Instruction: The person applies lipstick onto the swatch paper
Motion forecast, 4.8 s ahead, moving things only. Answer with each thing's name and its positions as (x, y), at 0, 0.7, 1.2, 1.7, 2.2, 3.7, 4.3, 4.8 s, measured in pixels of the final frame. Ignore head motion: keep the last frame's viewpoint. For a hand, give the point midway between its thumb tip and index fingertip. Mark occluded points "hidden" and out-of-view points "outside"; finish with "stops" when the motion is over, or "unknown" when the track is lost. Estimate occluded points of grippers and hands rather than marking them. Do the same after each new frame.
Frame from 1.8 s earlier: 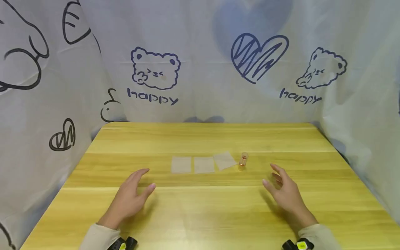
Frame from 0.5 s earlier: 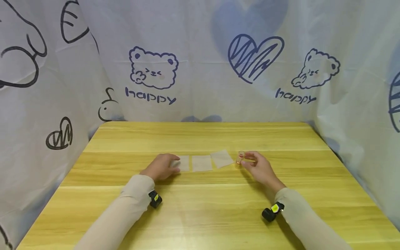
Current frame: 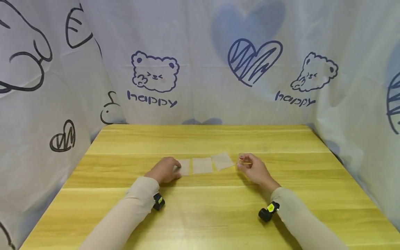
red lipstick in metallic tube: (240, 162) (239, 163) (239, 162) (241, 160) (240, 156) (226, 157) (220, 162) (217, 161)
clear lipstick cap: (241, 158) (240, 158) (240, 156) (242, 154) (240, 150) (221, 154) (211, 160) (208, 160)
left hand: (181, 169) (181, 169) (181, 169) (180, 170) (181, 165) (204, 156) (207, 158) (205, 159)
right hand: (235, 159) (234, 161) (235, 159) (235, 158) (234, 154) (223, 158) (215, 162) (213, 162)

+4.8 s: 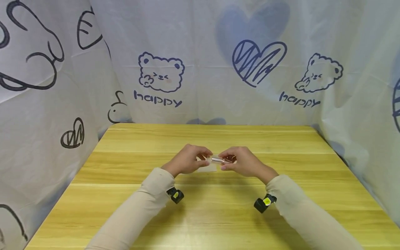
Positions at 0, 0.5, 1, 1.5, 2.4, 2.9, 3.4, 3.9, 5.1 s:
clear lipstick cap: (212, 159) (208, 159) (208, 160) (207, 159) (206, 163) (205, 167) (205, 176) (206, 182) (205, 187)
left hand: (209, 158) (212, 159) (212, 161) (206, 158) (203, 165) (204, 170) (204, 178) (204, 181) (209, 172)
right hand: (217, 161) (216, 161) (216, 162) (221, 158) stops

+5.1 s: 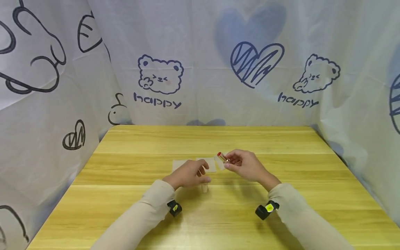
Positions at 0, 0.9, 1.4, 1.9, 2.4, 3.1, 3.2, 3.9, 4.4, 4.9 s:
red lipstick in metallic tube: (224, 158) (218, 160) (218, 159) (217, 159) (216, 158) (215, 156) stops
left hand: (208, 173) (215, 154) (213, 151) (212, 151) (212, 152) (213, 150) (213, 149) (212, 149) (200, 150) (188, 155)
right hand: (221, 161) (218, 161) (216, 160) (216, 160) (215, 160) (216, 156) stops

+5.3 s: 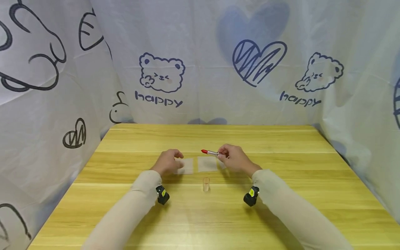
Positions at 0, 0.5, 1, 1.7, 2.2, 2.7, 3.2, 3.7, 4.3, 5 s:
red lipstick in metallic tube: (214, 153) (210, 154) (202, 153) (194, 156) (191, 157) (191, 157) (191, 157) (190, 158) (189, 160) (189, 163)
left hand: (183, 159) (178, 163) (177, 166) stops
right hand: (215, 154) (211, 153) (204, 152) (196, 154) (192, 155) (192, 153) (192, 154) (191, 155) (190, 157) (191, 160)

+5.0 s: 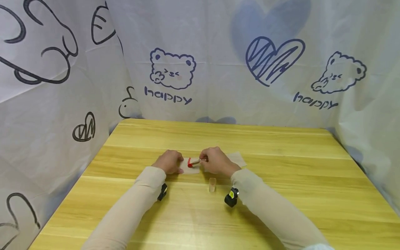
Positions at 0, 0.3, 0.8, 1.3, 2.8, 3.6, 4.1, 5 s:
red lipstick in metallic tube: (197, 162) (197, 165) (197, 167) (197, 167) (212, 160) (222, 155) stops
left hand: (183, 163) (183, 163) (183, 163) (183, 163) (183, 163) (196, 158) (206, 160) (208, 162)
right hand: (199, 159) (199, 161) (199, 163) (199, 164) (212, 157) (222, 152) stops

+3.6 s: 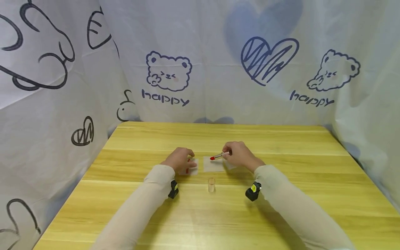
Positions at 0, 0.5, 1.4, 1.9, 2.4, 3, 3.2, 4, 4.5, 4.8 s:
red lipstick in metallic tube: (220, 156) (221, 155) (220, 156) (219, 156) (219, 158) (220, 160) (220, 160) (222, 163) stops
left hand: (195, 159) (205, 161) stops
right hand: (220, 153) (222, 152) (220, 153) (220, 153) (220, 155) (221, 156) (222, 157) (223, 160) stops

